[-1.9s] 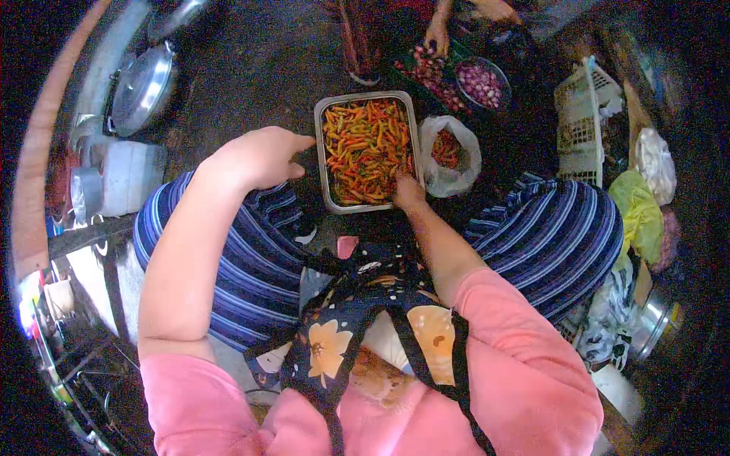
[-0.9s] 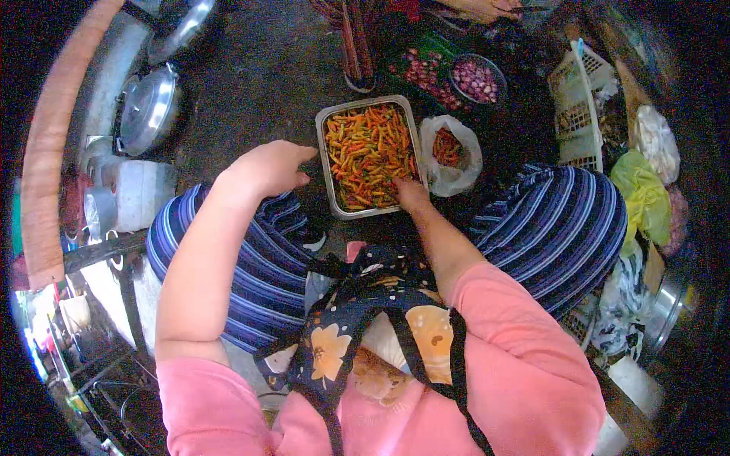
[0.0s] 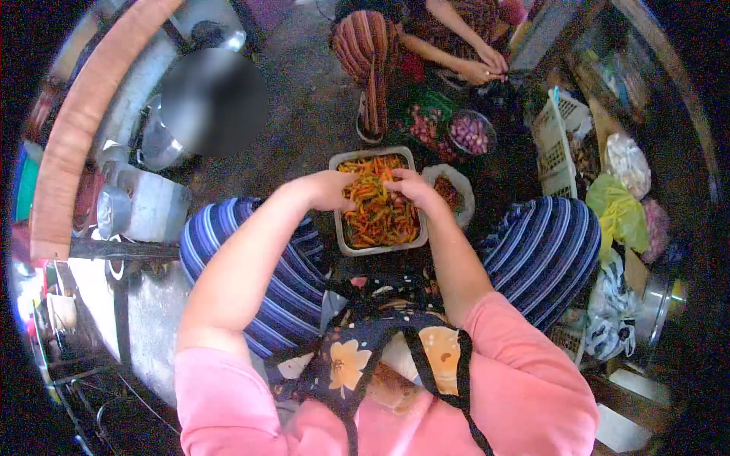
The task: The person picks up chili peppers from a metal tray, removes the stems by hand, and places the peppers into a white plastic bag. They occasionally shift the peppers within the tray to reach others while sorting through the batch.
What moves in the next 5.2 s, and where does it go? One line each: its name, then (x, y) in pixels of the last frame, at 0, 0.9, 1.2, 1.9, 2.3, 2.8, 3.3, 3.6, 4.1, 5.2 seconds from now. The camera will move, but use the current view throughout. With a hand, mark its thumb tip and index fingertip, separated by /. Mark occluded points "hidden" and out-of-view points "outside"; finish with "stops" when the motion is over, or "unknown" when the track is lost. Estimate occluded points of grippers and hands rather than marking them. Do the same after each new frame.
handful of orange and yellow chili peppers: (371, 185) (363, 152) (350, 145) (351, 149) (339, 143) (345, 145) (346, 149) (345, 148) (354, 147) (370, 147)
left hand: (353, 208)/(358, 174) (351, 134)/(364, 135) (356, 131)/(360, 130) (349, 127)/(356, 135) (338, 126)/(345, 134) (345, 130)/(346, 139) (349, 131)/(349, 142) (346, 130)/(349, 138) (352, 133)/(357, 145) (368, 148)/(365, 150)
right hand: (383, 184)/(386, 176) (374, 140)/(373, 126) (369, 143)/(369, 129) (374, 143)/(383, 131) (368, 149)/(372, 131) (364, 145)/(367, 133) (369, 146)/(386, 132) (368, 144)/(387, 134) (379, 131)/(375, 120) (384, 132)/(383, 126)

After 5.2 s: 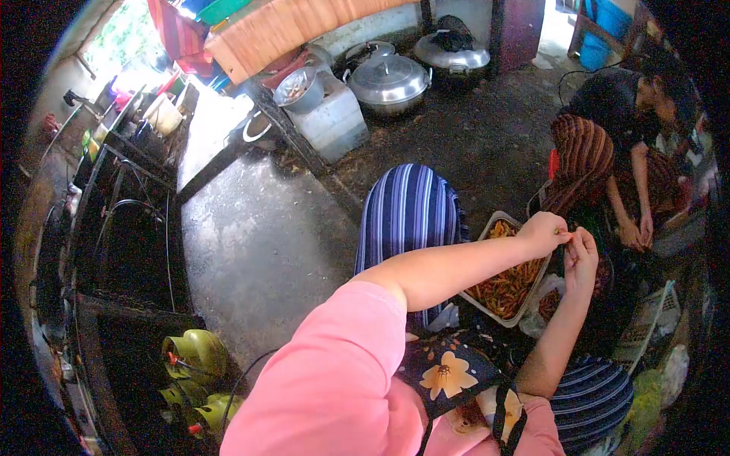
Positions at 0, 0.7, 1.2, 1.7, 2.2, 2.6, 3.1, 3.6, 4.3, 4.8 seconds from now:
handful of orange and yellow chili peppers: (566, 236) (562, 222) (568, 242) (567, 236) (570, 244) (549, 238) (567, 234) (567, 230) (570, 233) (565, 242)
left hand: (569, 237)/(563, 236) (561, 224)/(555, 227) (566, 226)/(568, 237) (564, 231)/(562, 236) (568, 233)/(567, 234) (565, 209)/(564, 227) (567, 229)/(560, 235) (563, 227)/(557, 230) (563, 216)/(561, 225) (551, 247)/(551, 232)
right hand: (579, 234)/(580, 229) (569, 248)/(573, 238) (587, 235)/(582, 236) (577, 231)/(577, 233) (578, 234)/(574, 233) (561, 232)/(559, 234) (576, 232)/(573, 235) (575, 231)/(572, 234) (571, 235)/(570, 236) (569, 239)/(568, 235)

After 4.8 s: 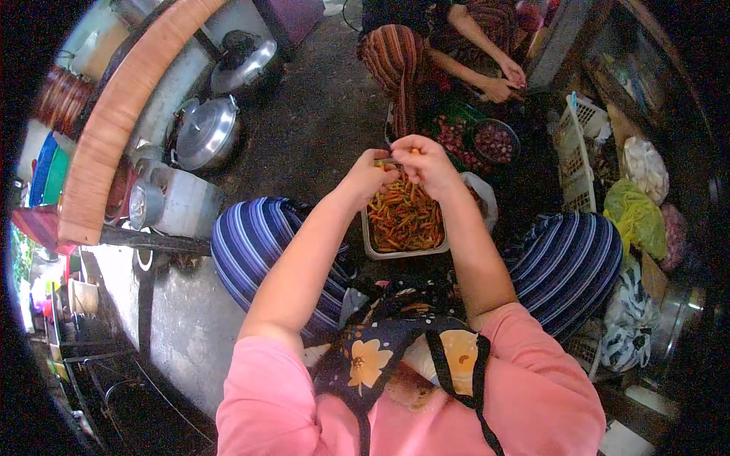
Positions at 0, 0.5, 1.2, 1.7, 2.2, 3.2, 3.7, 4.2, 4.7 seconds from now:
handful of orange and yellow chili peppers: (405, 156) (405, 152) (411, 154) (396, 166) (412, 151) (432, 172) (445, 186) (465, 205) hidden
left hand: (396, 171)/(390, 156) (390, 158)/(390, 156) (395, 156)/(397, 158) (369, 130)/(388, 150) (389, 156)/(389, 162) (507, 341)/(514, 325) (434, 359)/(460, 337) (421, 364)/(463, 342) (366, 175)/(385, 154)
right hand: (399, 153)/(398, 148) (398, 148)/(400, 148) (400, 156)/(399, 150) (376, 175)/(381, 171) (400, 145)/(408, 142) (434, 157)/(425, 159) (451, 173)/(442, 174) (478, 183)/(465, 182) (452, 200)/(452, 199)

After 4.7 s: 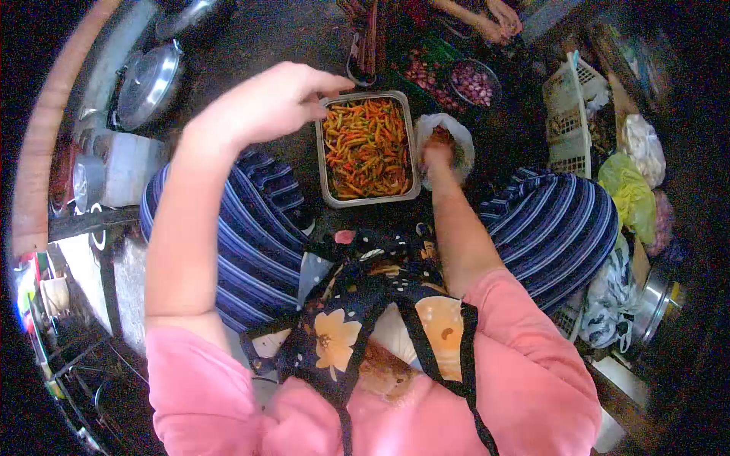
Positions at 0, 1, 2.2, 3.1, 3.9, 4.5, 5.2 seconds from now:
small bunch of chili peppers: hidden hidden hidden hidden hidden (372, 92) (390, 135)
left hand: (320, 116)/(349, 87) (356, 126)/(357, 119) (350, 78)/(349, 88) (352, 128)/(351, 99) (356, 124)/(352, 107) (341, 90)/(341, 82) (354, 113)/(355, 106)
right hand: (423, 144)/(423, 143) (396, 129)/(399, 123) (373, 65)/(360, 69) (380, 143)/(385, 138) (379, 166)/(383, 156) (349, 96)/(347, 96) (377, 124)/(371, 124)

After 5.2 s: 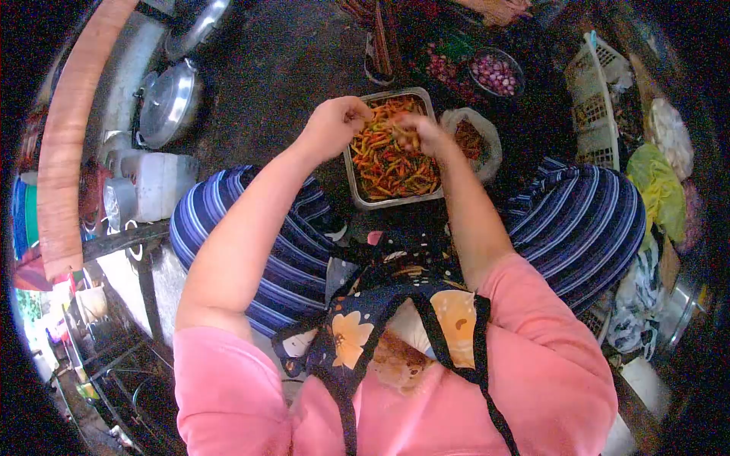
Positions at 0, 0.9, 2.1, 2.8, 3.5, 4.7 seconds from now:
small bunch of chili peppers: (408, 137) hidden (413, 120) (397, 113) (376, 104) hidden
left hand: (364, 122)/(365, 114) (371, 126)/(369, 108) (367, 130)/(369, 109) (368, 133)/(368, 110) (370, 115)/(360, 113) (524, 375)/(524, 334)
right hand: (393, 126)/(388, 127) (395, 163)/(401, 158) (405, 104)/(402, 107) (406, 154)/(414, 148) (383, 93)/(381, 102) (416, 175)/(430, 163)

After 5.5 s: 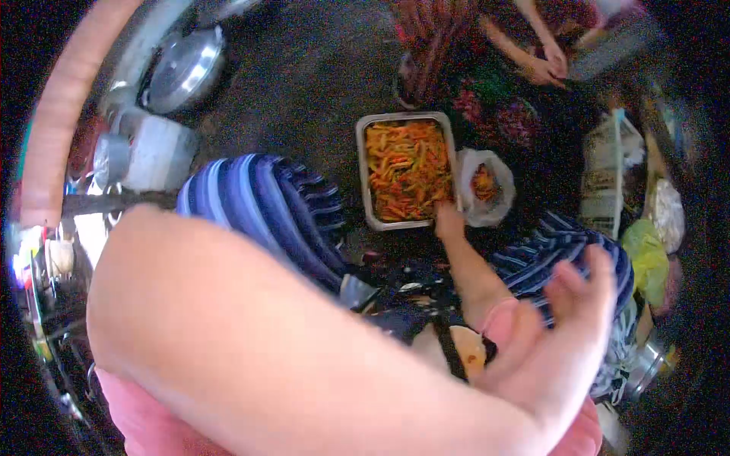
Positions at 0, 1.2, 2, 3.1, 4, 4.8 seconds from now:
left hand: (501, 399)/(516, 359) (384, 162)/(396, 151) (401, 122)/(399, 128) (406, 124)/(405, 122) (405, 131)/(407, 126) (398, 130)/(394, 124)
right hand: (435, 215)/(439, 207) (420, 184)/(429, 179) (413, 124)/(410, 112) (432, 108)/(430, 111) (437, 119)/(435, 122) (422, 120)/(423, 119)

